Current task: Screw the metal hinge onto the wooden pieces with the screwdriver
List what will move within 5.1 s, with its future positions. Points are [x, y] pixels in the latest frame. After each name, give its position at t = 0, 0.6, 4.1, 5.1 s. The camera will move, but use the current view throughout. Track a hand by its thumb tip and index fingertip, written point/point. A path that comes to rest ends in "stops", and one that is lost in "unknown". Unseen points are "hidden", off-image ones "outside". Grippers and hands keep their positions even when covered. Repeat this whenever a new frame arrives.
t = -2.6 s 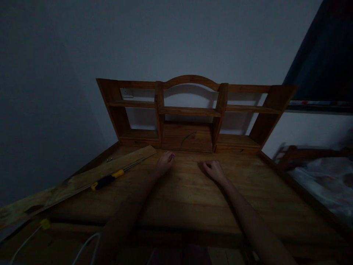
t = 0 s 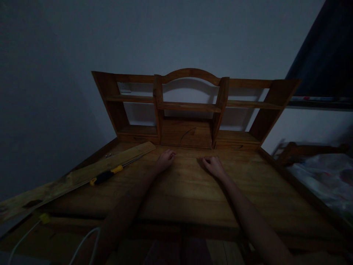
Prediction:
long wooden plank: [83, 175] [83, 175] [168, 168] [189, 166]
left hand: [173, 156]/[176, 155] [172, 155]/[174, 155] [167, 182]/[169, 157] [188, 180]/[190, 157]
right hand: [202, 159]/[203, 166] [202, 159]/[203, 167] [197, 176]/[195, 146] [201, 176]/[200, 159]

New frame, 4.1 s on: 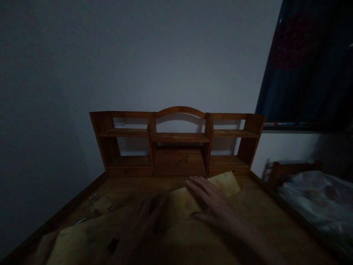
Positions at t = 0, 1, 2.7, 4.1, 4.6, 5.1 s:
long wooden plank: [163, 209] [185, 201] [180, 199] stops
small wooden block: [103, 205] [103, 205] [112, 176] [193, 234] stops
metal hinge: [81, 222] [81, 222] [81, 222] hidden hidden [188, 191]
left hand: [162, 227]/[164, 196] [185, 219]/[185, 190] [116, 169]/[111, 169] unknown
right hand: [194, 217]/[189, 183] [198, 212]/[196, 191] [196, 205]/[194, 190] [201, 194]/[198, 192] [201, 194]/[197, 193] [189, 195]/[187, 190]

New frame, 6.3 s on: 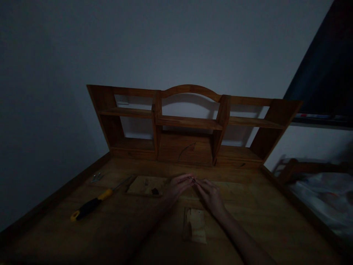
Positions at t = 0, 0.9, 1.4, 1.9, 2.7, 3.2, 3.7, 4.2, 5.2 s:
metal hinge: [194, 181] [192, 181] [194, 183] [195, 186] [193, 184] [194, 184] [196, 185] [196, 187] [198, 195]
left hand: [192, 180]/[194, 175] [191, 181]/[193, 175] [193, 183]/[192, 176] [194, 184]/[192, 178] [193, 185]/[193, 174] [193, 182]/[191, 177] [193, 181]/[191, 178] [193, 183]/[194, 175] [186, 176]/[188, 179]
right hand: [198, 186]/[192, 178] [196, 187]/[192, 179] [196, 187]/[192, 180] [199, 181]/[197, 178] [196, 186]/[196, 182] [195, 186]/[195, 180] [199, 181]/[196, 181] [199, 183]/[199, 182] [201, 191]/[202, 192]

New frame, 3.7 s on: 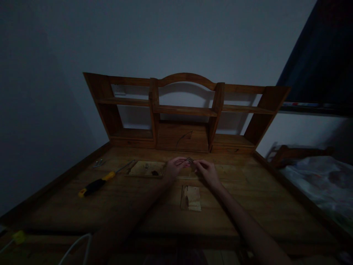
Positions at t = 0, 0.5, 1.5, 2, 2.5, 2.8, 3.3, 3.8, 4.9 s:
metal hinge: [191, 163] [192, 165] [194, 173] [194, 176] [193, 177] stops
left hand: [189, 162]/[188, 161] [189, 165]/[191, 158] [184, 160]/[185, 163] [191, 171]/[190, 169] stops
right hand: [195, 163]/[193, 164] [195, 164]/[195, 164] [197, 171]/[198, 173] [197, 173]/[197, 175] unknown

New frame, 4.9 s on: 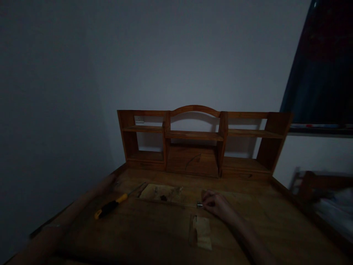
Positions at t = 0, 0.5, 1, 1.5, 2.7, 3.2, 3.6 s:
yellow and black screwdriver: [117, 202] [117, 202] [117, 202] [117, 202] [117, 202] [141, 173] [155, 156]
small screw: hidden [196, 185] [198, 198] [200, 200] hidden hidden hidden
right hand: [204, 207]/[203, 209] [203, 207]/[203, 209] [202, 207]/[202, 208] [202, 206]/[202, 208] [198, 181]/[196, 180] unknown

